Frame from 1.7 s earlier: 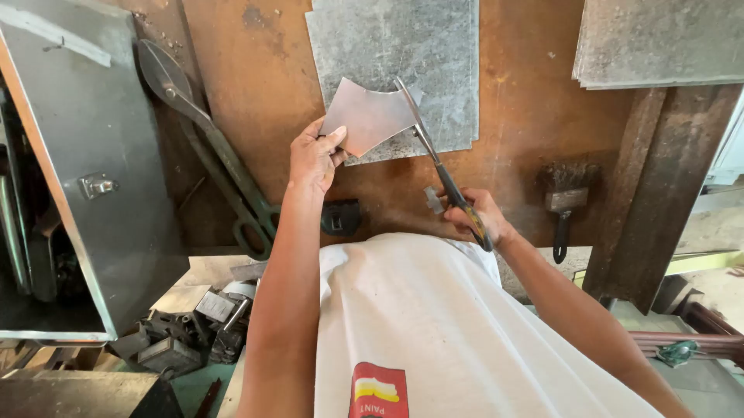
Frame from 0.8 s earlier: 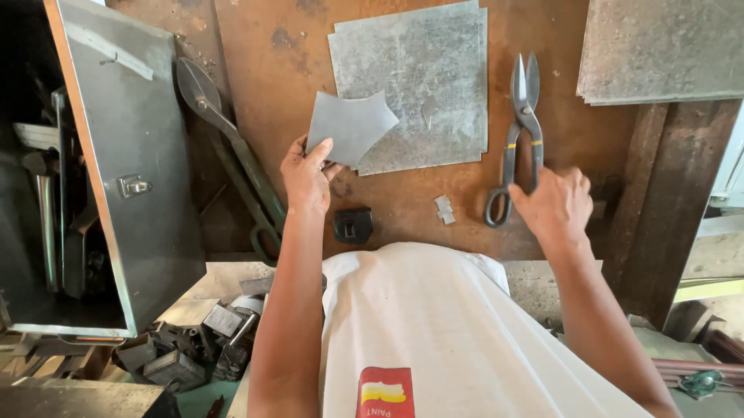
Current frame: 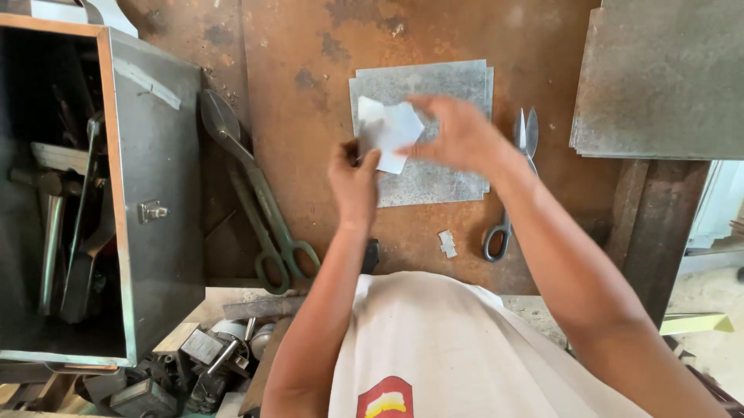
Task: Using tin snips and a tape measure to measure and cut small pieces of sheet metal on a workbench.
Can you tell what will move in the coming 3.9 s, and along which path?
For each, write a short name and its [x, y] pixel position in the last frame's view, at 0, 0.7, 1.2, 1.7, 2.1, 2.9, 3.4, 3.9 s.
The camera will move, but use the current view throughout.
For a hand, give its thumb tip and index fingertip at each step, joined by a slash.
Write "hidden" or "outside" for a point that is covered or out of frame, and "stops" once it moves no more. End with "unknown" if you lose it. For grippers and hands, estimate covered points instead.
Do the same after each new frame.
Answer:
small shaped sheet metal piece: [389, 132] [474, 157] [481, 145] [478, 135] [480, 135] [476, 142] [475, 143] [469, 145]
square galvanized sheet with notched corners: [423, 132] [424, 114] [439, 99] [452, 89] [456, 88] [458, 85] [454, 87] [450, 91]
left hand: [376, 151]/[364, 143] [372, 157]/[348, 154] [387, 118]/[375, 149] [393, 110]/[384, 136] [396, 109]/[385, 139] [394, 108]/[384, 132] [386, 110]/[368, 140] [382, 113]/[364, 142]
right hand: [401, 141]/[420, 83] [490, 166]/[484, 168] [510, 149]/[503, 142] [508, 140]/[500, 131] [508, 139]/[501, 131] [495, 149]/[494, 150] [493, 150]/[491, 151] [485, 154]/[483, 157]

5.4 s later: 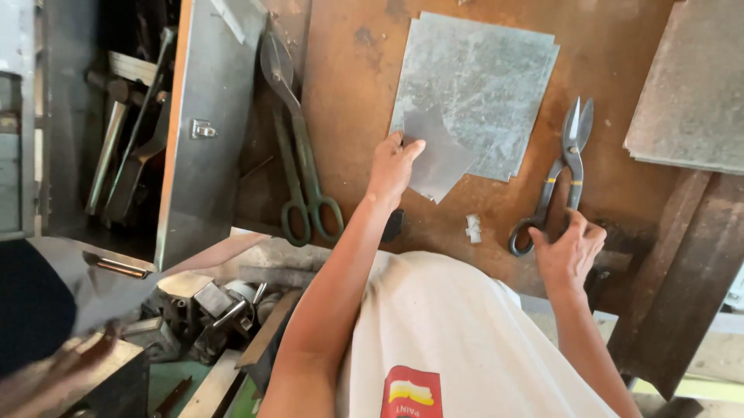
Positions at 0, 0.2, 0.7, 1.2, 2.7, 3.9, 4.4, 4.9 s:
small shaped sheet metal piece: [435, 154] [432, 152] [395, 125] [402, 117] [416, 86] [381, 103] [390, 89] [415, 60]
tin snips with yellow bands: [567, 172] [569, 174] [558, 197] [526, 201] [471, 166] [567, 114] stops
left hand: [422, 140]/[420, 137] [422, 145]/[423, 145] [400, 146]/[401, 133] [393, 131]/[390, 125] [410, 110]/[398, 103] [377, 126]/[368, 122] [383, 114]/[376, 111] [397, 93]/[388, 91]
right hand: [535, 232]/[577, 209] [530, 237]/[587, 214] [536, 239]/[531, 223] [519, 236]/[507, 240] [463, 213]/[458, 200] [485, 127]/[484, 117] [459, 117]/[464, 110] outside/[501, 9]

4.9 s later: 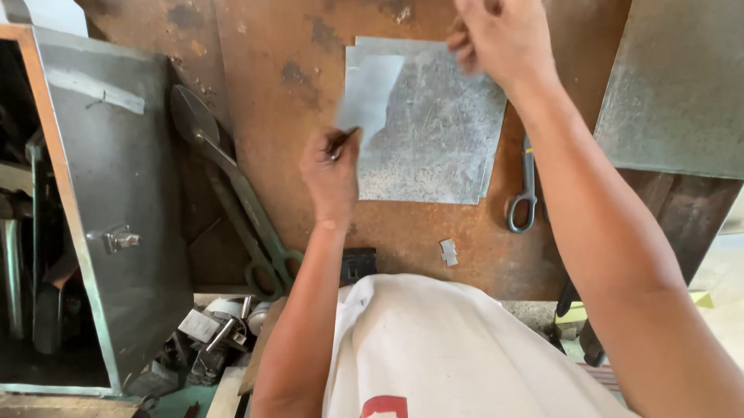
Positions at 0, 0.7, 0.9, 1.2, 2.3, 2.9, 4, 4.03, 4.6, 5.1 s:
small shaped sheet metal piece: [370, 98] [460, 179] [462, 179] [471, 178] [482, 161] [479, 165] [482, 165] [483, 164] [476, 166] [477, 166]
square galvanized sheet with notched corners: [427, 121] [427, 121] [429, 122] [439, 113] [447, 113] stops
left hand: [355, 137]/[345, 137] [407, 194]/[403, 191] [372, 175]/[354, 163] [361, 153]/[345, 150] [398, 140]/[383, 167] [400, 139]/[384, 167] [400, 142]/[375, 174] [400, 142]/[375, 175] [397, 143]/[380, 171] [393, 140]/[371, 167]
right hand: [463, 5]/[463, 34] [476, 177]/[473, 167] [478, 176]/[475, 165] [492, 173]/[487, 163] [503, 153]/[497, 143] [499, 159]/[494, 151] [502, 159]/[497, 151] [503, 158]/[497, 151] [499, 162]/[491, 154] [497, 160]/[491, 154]

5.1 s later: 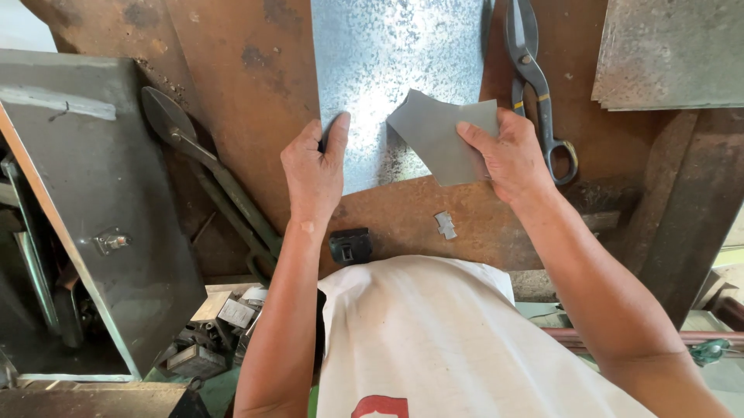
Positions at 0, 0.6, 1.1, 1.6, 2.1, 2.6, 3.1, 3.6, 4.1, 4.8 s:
small shaped sheet metal piece: [444, 135] [420, 143] [383, 152] [380, 155] [386, 157] [388, 158] [387, 156] [383, 156] [385, 161] [382, 189]
tin snips with yellow bands: [531, 86] [531, 86] [527, 96] [479, 149] [431, 181] [426, 180] [428, 180] [426, 181] [427, 180] [511, 142]
left hand: [343, 118]/[328, 149] [382, 146]/[380, 143] [367, 137]/[372, 135] [363, 124]/[365, 127] [369, 126]/[373, 131] [374, 124]/[377, 130] [374, 124]/[375, 128] [374, 126]/[377, 129] [377, 131]/[377, 133] [397, 153]/[387, 110]
right hand: [463, 125]/[459, 120] [440, 145]/[438, 132] [524, 179]/[558, 140] [476, 199]/[477, 203] [435, 226]/[448, 235] [431, 225]/[446, 237] [433, 229]/[432, 225] [432, 232]/[434, 223] [431, 233]/[431, 222] [481, 204]/[520, 180]

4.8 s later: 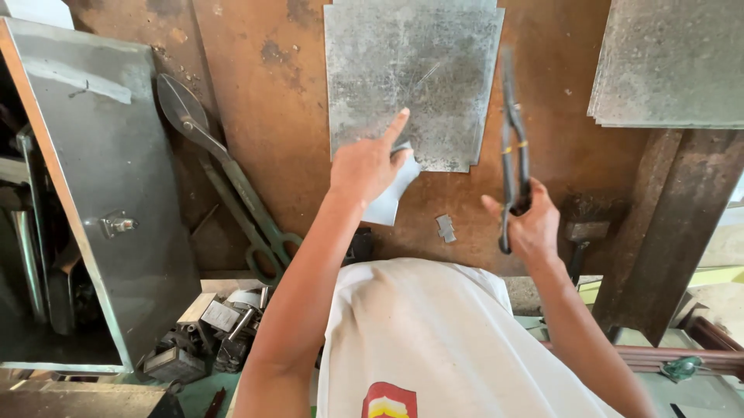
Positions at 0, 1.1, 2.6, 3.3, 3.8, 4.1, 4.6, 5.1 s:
small shaped sheet metal piece: [389, 186] [459, 124] [438, 137] [440, 131] [444, 128] [442, 117] [418, 120] [412, 96]
tin snips with yellow bands: [514, 146] [535, 129] stops
left hand: [406, 151]/[398, 110] [415, 131]/[422, 140] [403, 130]/[411, 142] [345, 136]/[325, 135] [337, 143]/[334, 139] [343, 145]/[341, 141] [349, 149]/[340, 140] [389, 129]/[389, 120]
right hand: [483, 205]/[520, 184] [476, 144]/[473, 136] [441, 113]/[450, 104] [447, 106]/[453, 98] [457, 95]/[460, 89] [453, 89]/[455, 85] [439, 84]/[446, 81] [413, 61]/[418, 74]

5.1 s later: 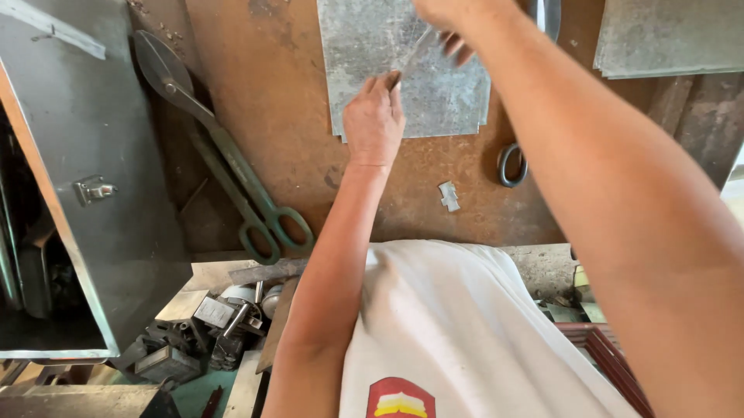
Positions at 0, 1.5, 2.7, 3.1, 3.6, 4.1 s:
small shaped sheet metal piece: [418, 50] [399, 49] [460, 150] [453, 149] [429, 135] [429, 135]
black tape measure: [358, 216] [358, 216] [362, 225] [356, 223] [401, 171] [306, 128]
left hand: [396, 83]/[396, 73] [376, 94]/[370, 86] [378, 238]/[358, 211] [373, 237]/[354, 201] [424, 181]/[401, 147] [327, 119]/[311, 124]
right hand: [419, 12]/[424, 28] [421, 35]/[422, 32] [485, 157]/[465, 131] [489, 159]/[464, 134] [415, 161]/[417, 149] outside

